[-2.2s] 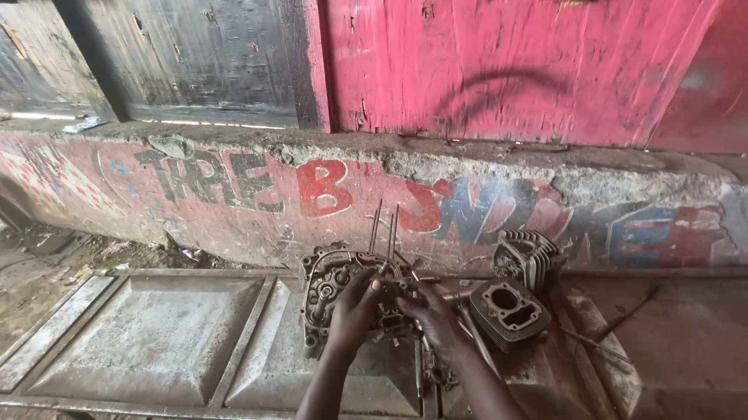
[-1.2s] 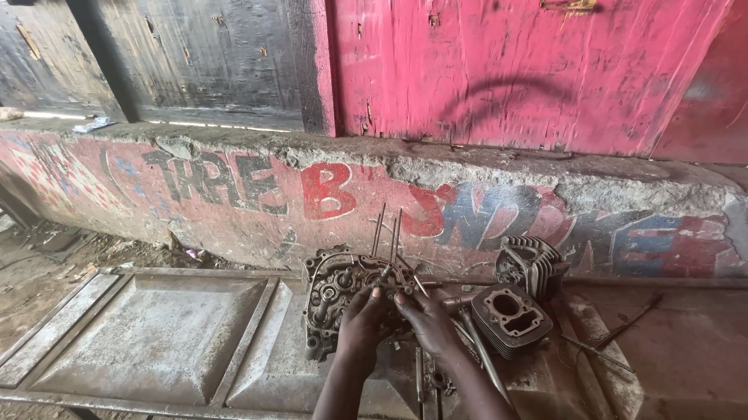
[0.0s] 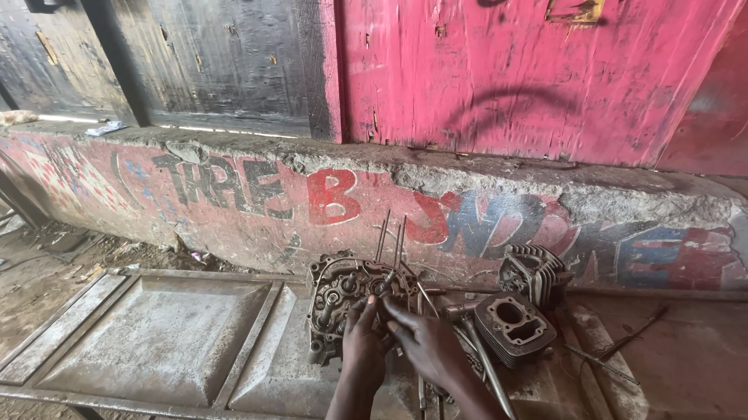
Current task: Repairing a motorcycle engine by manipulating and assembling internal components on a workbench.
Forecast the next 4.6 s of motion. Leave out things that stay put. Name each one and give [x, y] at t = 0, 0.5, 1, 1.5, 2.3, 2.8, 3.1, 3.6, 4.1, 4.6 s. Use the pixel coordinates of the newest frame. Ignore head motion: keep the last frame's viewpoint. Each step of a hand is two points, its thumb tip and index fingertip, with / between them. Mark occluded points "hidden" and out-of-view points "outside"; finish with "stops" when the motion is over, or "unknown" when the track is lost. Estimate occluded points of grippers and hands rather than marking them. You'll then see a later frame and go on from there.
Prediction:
dark metal engine component with round gear: [381, 312] [381, 311] [378, 313] [381, 311] [386, 295] [394, 300] stops
left hand: [376, 305]/[375, 298] [371, 298]/[373, 298] [368, 301]/[368, 298] [369, 303]/[367, 303] [375, 283]/[375, 278] [382, 317]/[380, 283] [378, 326]/[384, 278] [396, 322]/[384, 282] [391, 325]/[383, 287] [387, 315]/[385, 284]
right hand: [393, 328]/[389, 298] [393, 344]/[383, 317] [399, 341]/[389, 319] [401, 342]/[394, 323] [398, 309]/[403, 281] [403, 319]/[410, 298] [400, 321]/[408, 293] [401, 323]/[401, 288] [402, 326]/[401, 290] [406, 317]/[408, 287]

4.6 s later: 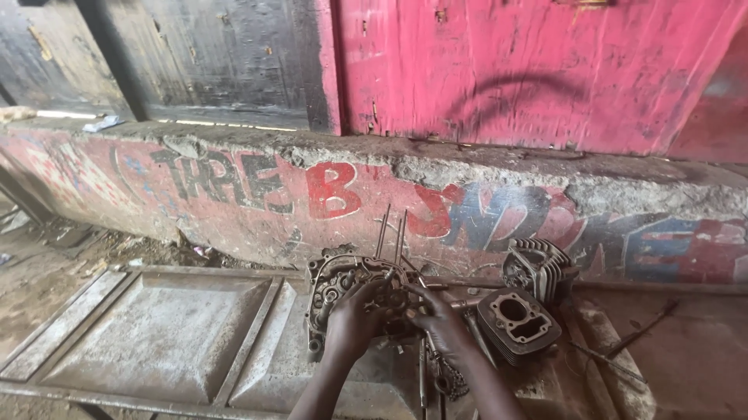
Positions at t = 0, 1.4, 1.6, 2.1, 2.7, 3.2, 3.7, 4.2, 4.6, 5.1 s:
left hand: [388, 311]/[385, 280] [380, 297]/[382, 285] [381, 300]/[375, 282] [379, 294]/[382, 271] [384, 311]/[378, 285] [378, 291]/[388, 279] [395, 290]/[392, 282] [390, 293]/[390, 287] [388, 292]/[389, 289] [373, 287]/[384, 291]
right hand: [407, 313]/[409, 282] [408, 298]/[411, 286] [402, 303]/[402, 279] [401, 317]/[410, 274] [409, 289]/[403, 271] [411, 291]/[404, 272] [405, 299]/[416, 278] [410, 287]/[408, 277] [402, 290]/[397, 277] [402, 288]/[405, 270]

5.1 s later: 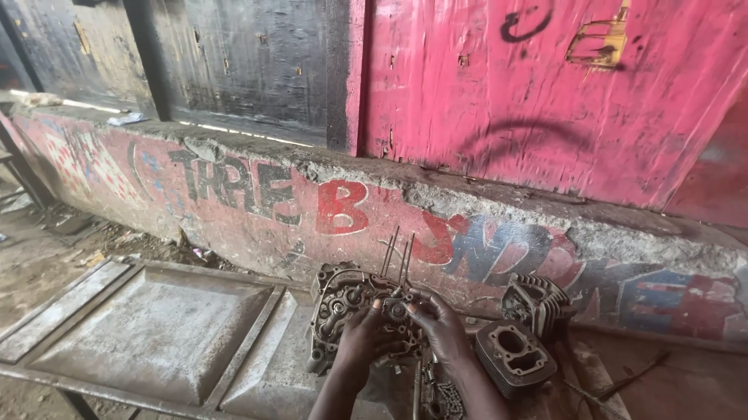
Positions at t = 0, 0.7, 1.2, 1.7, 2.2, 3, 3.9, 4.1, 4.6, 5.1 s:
dark metal engine component with round gear: [396, 310] [390, 304] [388, 306] [391, 310] [383, 312] [378, 313] [377, 303] stops
left hand: [381, 305]/[390, 310] [383, 304]/[382, 298] [378, 307]/[379, 303] [380, 310]/[381, 307] [375, 309]/[383, 298] [369, 293]/[388, 291] [366, 280]/[371, 313] [369, 283]/[364, 312] [370, 282]/[385, 300] [369, 280]/[387, 297]
right hand: [408, 309]/[411, 293] [404, 329]/[403, 304] [402, 328]/[397, 314] [455, 363]/[443, 339] [445, 359]/[433, 345] [437, 381]/[432, 380] [393, 306]/[393, 293] [390, 309]/[390, 291] [397, 316]/[391, 291] [392, 311]/[388, 299]

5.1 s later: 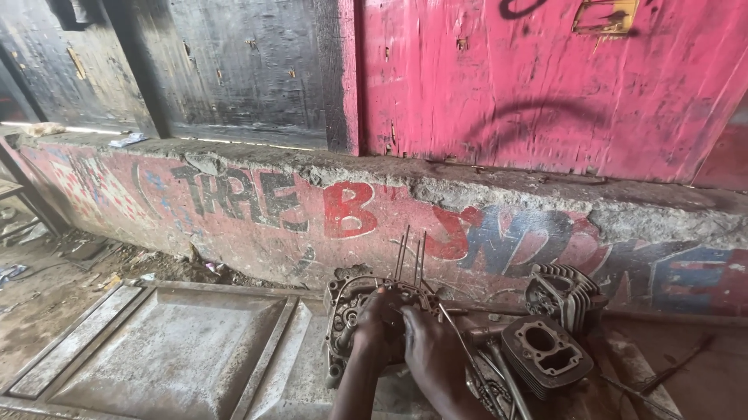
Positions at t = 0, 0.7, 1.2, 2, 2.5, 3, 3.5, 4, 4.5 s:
dark metal engine component with round gear: [393, 315] [403, 312] [403, 320] [398, 316] [404, 318] [407, 320] [401, 320] [408, 320] [408, 323]
left hand: [381, 288]/[403, 305] [392, 295]/[406, 303] [384, 301]/[410, 303] [370, 298]/[406, 296] [389, 309]/[411, 301] [385, 306]/[424, 300] [382, 308]/[413, 299] [396, 311]/[414, 316] [404, 319]/[416, 319]
right hand: [409, 320]/[403, 307] [448, 307]/[445, 324] [429, 315]/[428, 306] [421, 338]/[419, 309] [407, 342]/[401, 318] [423, 326]/[423, 298] [417, 328]/[416, 297] [413, 350]/[411, 322] [413, 334]/[417, 302]

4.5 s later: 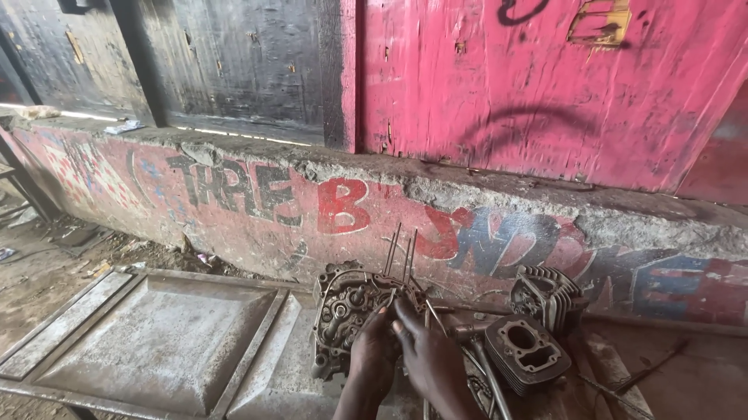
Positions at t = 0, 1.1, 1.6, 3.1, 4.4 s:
left hand: [390, 311]/[402, 312] [376, 298]/[396, 304] [371, 303]/[398, 303] [366, 304]/[393, 304] [374, 316]/[391, 305]
right hand: [398, 326]/[404, 296] [421, 323]/[421, 306] [400, 320]/[401, 321] [396, 328]/[392, 320] [401, 335]/[392, 338]

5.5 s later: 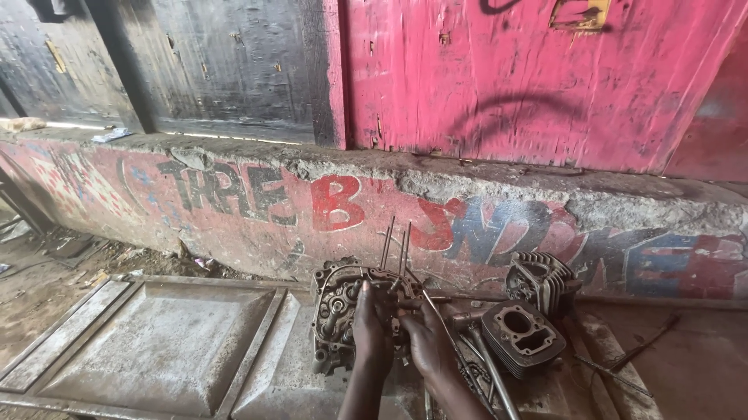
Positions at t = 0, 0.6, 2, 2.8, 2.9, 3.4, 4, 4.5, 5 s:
left hand: [365, 287]/[396, 289] [372, 287]/[386, 299] [382, 294]/[383, 285] [362, 287]/[376, 292] [360, 289]/[377, 289] [365, 292]/[381, 292] [376, 316]/[378, 292] [364, 290]/[373, 288] [360, 292]/[374, 295]
right hand: [401, 311]/[396, 305] [396, 312]/[396, 298] [392, 307]/[380, 282] [393, 327]/[389, 301] [384, 329]/[378, 309] [381, 328]/[374, 308] [390, 306]/[384, 289] [393, 318]/[389, 296] [391, 321]/[385, 298]

